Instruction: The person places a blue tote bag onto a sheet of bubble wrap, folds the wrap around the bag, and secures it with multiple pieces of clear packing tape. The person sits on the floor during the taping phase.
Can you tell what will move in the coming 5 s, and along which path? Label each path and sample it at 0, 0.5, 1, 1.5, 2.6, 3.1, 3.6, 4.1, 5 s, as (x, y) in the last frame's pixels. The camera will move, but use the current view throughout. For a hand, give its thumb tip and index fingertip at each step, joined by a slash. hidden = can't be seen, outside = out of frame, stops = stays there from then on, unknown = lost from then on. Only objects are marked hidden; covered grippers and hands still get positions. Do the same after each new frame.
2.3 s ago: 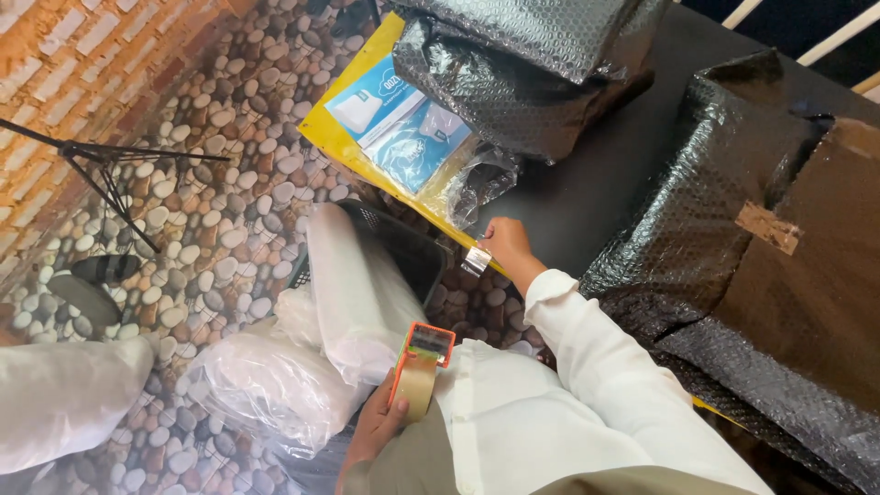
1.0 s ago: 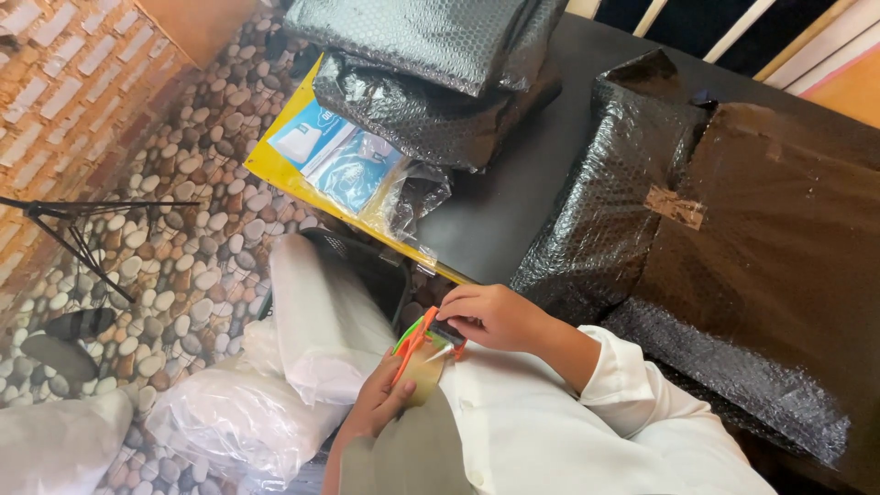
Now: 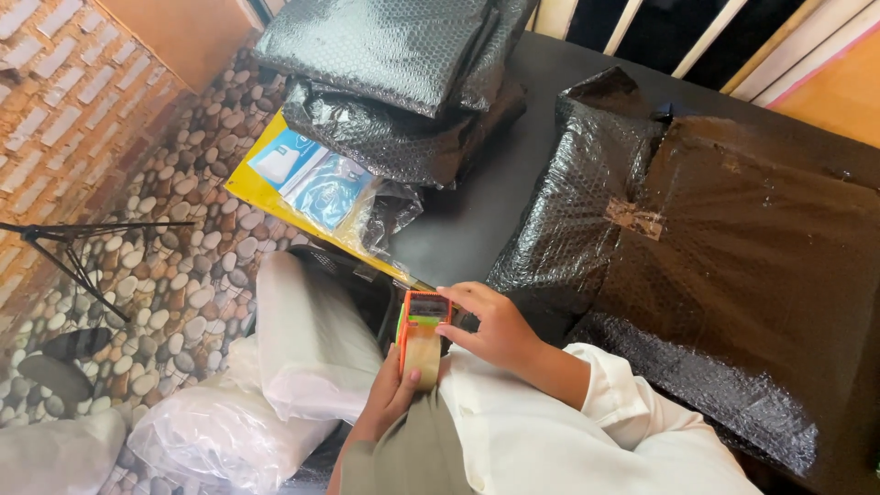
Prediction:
orange and green tape dispenser with tape roll: (422, 337) (431, 338) (435, 344) (437, 341) (439, 332) (421, 358) (409, 371) (364, 383) (315, 375)
strip of clear tape: hidden hidden hidden hidden (472, 273) (463, 290) (444, 313) (390, 331) (404, 291)
left hand: (417, 368)/(422, 337) (429, 366)/(433, 354) (431, 362)/(422, 371) (438, 362)/(422, 371) (428, 330)/(429, 340) (415, 379)/(414, 385) (398, 394)/(394, 401) (359, 413)/(347, 431) (307, 399)/(301, 417)
right hand: (441, 327)/(438, 291) (450, 312)/(450, 303) (466, 316)/(465, 320) (464, 331)/(479, 317) (497, 248)/(507, 247) (478, 267)/(496, 267) (452, 294)/(469, 294) (404, 328)/(419, 328) (418, 279)/(428, 277)

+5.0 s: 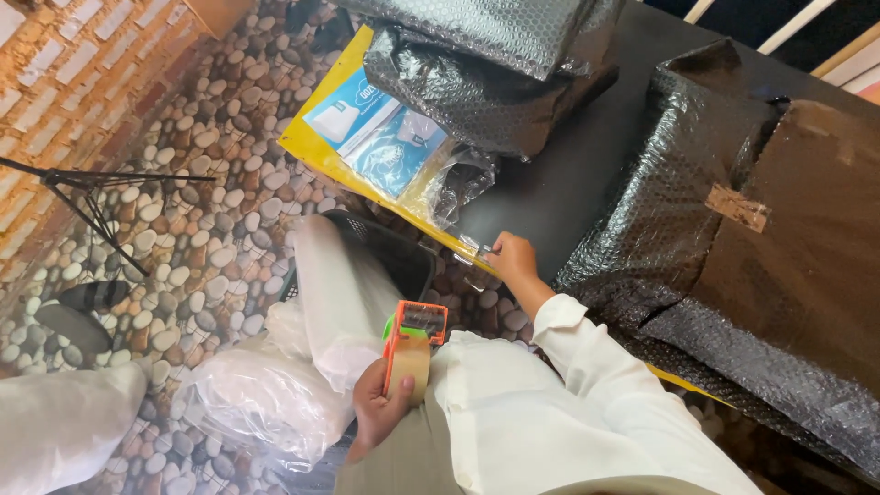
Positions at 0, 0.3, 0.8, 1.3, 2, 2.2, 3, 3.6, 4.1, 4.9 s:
orange and green tape dispenser with tape roll: (411, 351) (415, 353) (432, 354) (444, 353) (462, 350) (460, 343) (467, 342) (449, 353) (439, 349) (443, 345)
strip of clear tape: hidden hidden hidden hidden hidden hidden (506, 281) (487, 303) (511, 273) (514, 273)
left hand: (407, 376)/(396, 393) (411, 380)/(395, 395) (433, 376)/(409, 393) (445, 377)/(415, 392) (475, 384)/(456, 379) (476, 371)/(467, 348) (455, 376)/(449, 377) (449, 396)/(439, 389) (436, 386)/(430, 383) (438, 381)/(418, 388)
right hand: (485, 255)/(496, 253) (483, 246)/(500, 231) (450, 330)/(443, 305) (463, 320)/(467, 319) (500, 324)/(506, 329) (506, 327)/(517, 329) (518, 255)/(531, 255) (490, 296)/(501, 299) (508, 270)/(514, 266) (485, 296)/(476, 278)

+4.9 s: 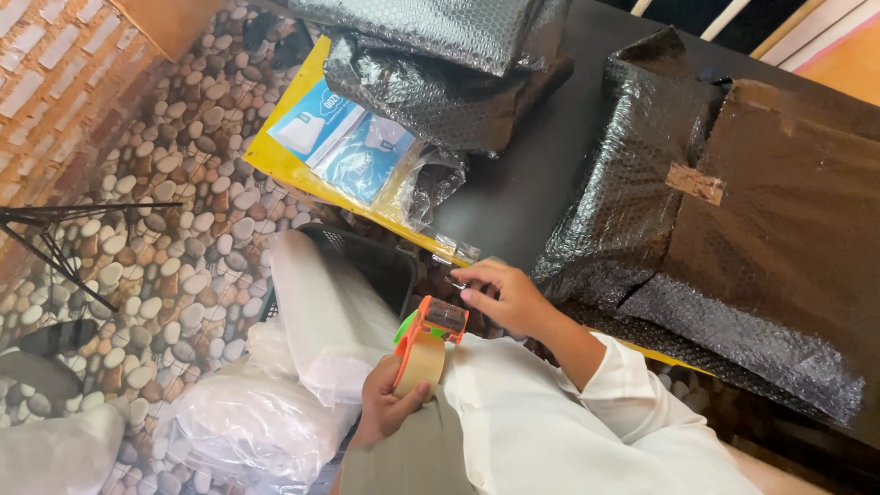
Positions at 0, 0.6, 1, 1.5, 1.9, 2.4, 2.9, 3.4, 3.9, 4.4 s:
orange and green tape dispenser with tape roll: (428, 345) (437, 342) (438, 337) (436, 329) (441, 321) (434, 337) (409, 331) (400, 326) (397, 326) (420, 324)
strip of clear tape: hidden hidden hidden (462, 301) (489, 261) (473, 283) (453, 314) (523, 287) (512, 290) (513, 291)
left hand: (426, 381)/(407, 390) (437, 378)/(426, 374) (442, 365)/(433, 361) (448, 356)/(422, 357) (439, 340)/(435, 348) (424, 358)/(408, 374) (405, 363)/(405, 368) (394, 347)/(381, 372) (392, 345)/(386, 367) (416, 346)/(410, 367)
right hand: (465, 292)/(454, 275) (464, 318)/(462, 298) (468, 310)/(478, 316) (477, 291)/(484, 298) (512, 234)/(520, 237) (480, 252)/(498, 256) (463, 303)/(475, 306) (525, 274)/(535, 274) (511, 277)/(523, 280) (511, 276)/(536, 263)

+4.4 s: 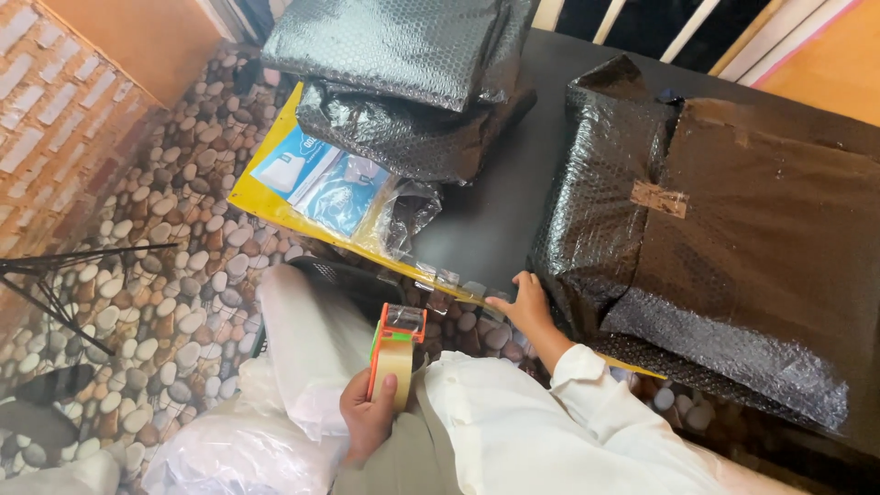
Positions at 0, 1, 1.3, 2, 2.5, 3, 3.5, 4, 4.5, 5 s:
orange and green tape dispenser with tape roll: (395, 353) (494, 347) (498, 346) (493, 335) (481, 339) (471, 339) (460, 345) (451, 346) (442, 354) (414, 364)
strip of clear tape: hidden hidden hidden hidden (529, 275) (517, 285) (496, 309) (491, 294) (468, 311) (441, 319)
left hand: (390, 376)/(386, 397) (495, 371)/(476, 387) (506, 368)/(488, 380) (505, 365)/(492, 362) (474, 356)/(463, 373) (459, 360)/(458, 366) (452, 359)/(452, 364) (438, 359)/(432, 374) (429, 373)/(423, 386) (402, 390)/(397, 404)
right hand: (489, 300)/(514, 285) (518, 318)/(510, 299) (515, 310)/(522, 307) (521, 306)/(529, 307) (543, 253)/(553, 251) (521, 264)/(537, 265) (511, 277)/(527, 277) (497, 269)/(514, 269) (464, 297)/(478, 297) (445, 319)/(460, 315)

